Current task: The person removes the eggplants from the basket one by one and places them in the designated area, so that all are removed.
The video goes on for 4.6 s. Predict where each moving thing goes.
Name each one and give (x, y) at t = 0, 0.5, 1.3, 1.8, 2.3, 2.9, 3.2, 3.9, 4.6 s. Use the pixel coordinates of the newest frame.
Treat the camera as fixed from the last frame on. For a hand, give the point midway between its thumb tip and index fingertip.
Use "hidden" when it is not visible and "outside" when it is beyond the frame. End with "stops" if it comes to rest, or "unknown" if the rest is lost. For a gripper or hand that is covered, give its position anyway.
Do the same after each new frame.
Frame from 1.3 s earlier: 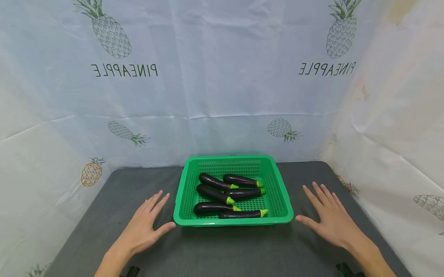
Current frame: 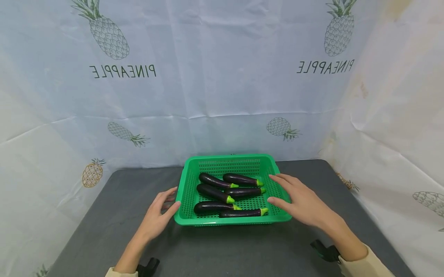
left hand: (176, 198) (180, 195) (183, 192) (186, 192) stops
right hand: (271, 190) (255, 189) (239, 194) (234, 202) (230, 210) (230, 215) (230, 215) (231, 213) (236, 204)

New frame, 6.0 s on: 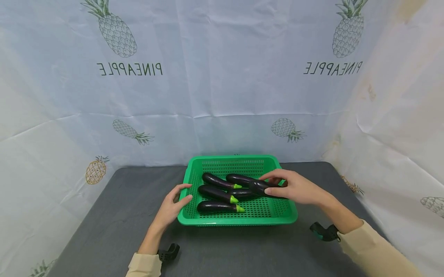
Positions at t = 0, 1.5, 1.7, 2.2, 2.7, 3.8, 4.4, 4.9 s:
dark purple eggplant: (268, 189) (299, 173) (301, 174) (302, 178) (300, 181) (302, 186) (309, 197) (309, 197)
right hand: (264, 188) (298, 170) (300, 171) (300, 176) (296, 180) stops

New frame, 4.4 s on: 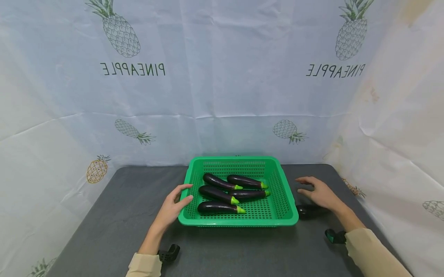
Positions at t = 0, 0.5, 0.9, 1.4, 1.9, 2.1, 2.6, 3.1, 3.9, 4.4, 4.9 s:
right hand: (300, 187) (299, 184) (297, 178) (293, 173) (284, 171) (276, 173) (261, 175) (253, 177) (246, 174) (237, 168) (226, 168)

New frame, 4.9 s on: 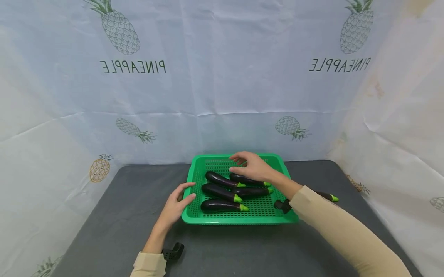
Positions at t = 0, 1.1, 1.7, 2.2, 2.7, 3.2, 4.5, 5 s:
dark purple eggplant: (220, 192) (220, 192) (219, 193) (219, 191) (225, 187) (231, 183) (272, 172) (287, 172)
right hand: (229, 166) (211, 184) (211, 191) (213, 191) (219, 186) (224, 182) (272, 172) (287, 172)

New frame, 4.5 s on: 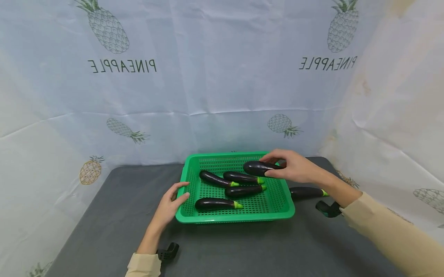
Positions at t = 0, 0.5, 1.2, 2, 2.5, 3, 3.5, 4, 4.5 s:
dark purple eggplant: (264, 169) (279, 169) (296, 169) (303, 171) (302, 176) (303, 180) (308, 183) stops
right hand: (264, 169) (279, 169) (297, 168) (301, 171) (299, 176) (299, 180) (300, 178) (299, 169) (297, 162)

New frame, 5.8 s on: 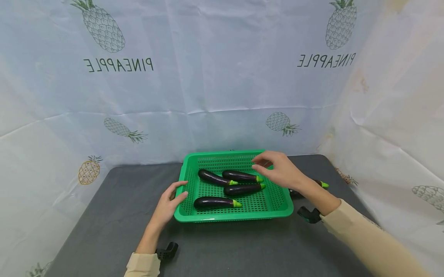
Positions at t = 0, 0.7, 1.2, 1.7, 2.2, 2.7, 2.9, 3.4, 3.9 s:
right hand: (253, 167) (234, 161) (227, 161) (226, 163) (227, 169) (229, 174) (230, 174) (229, 175) (229, 168)

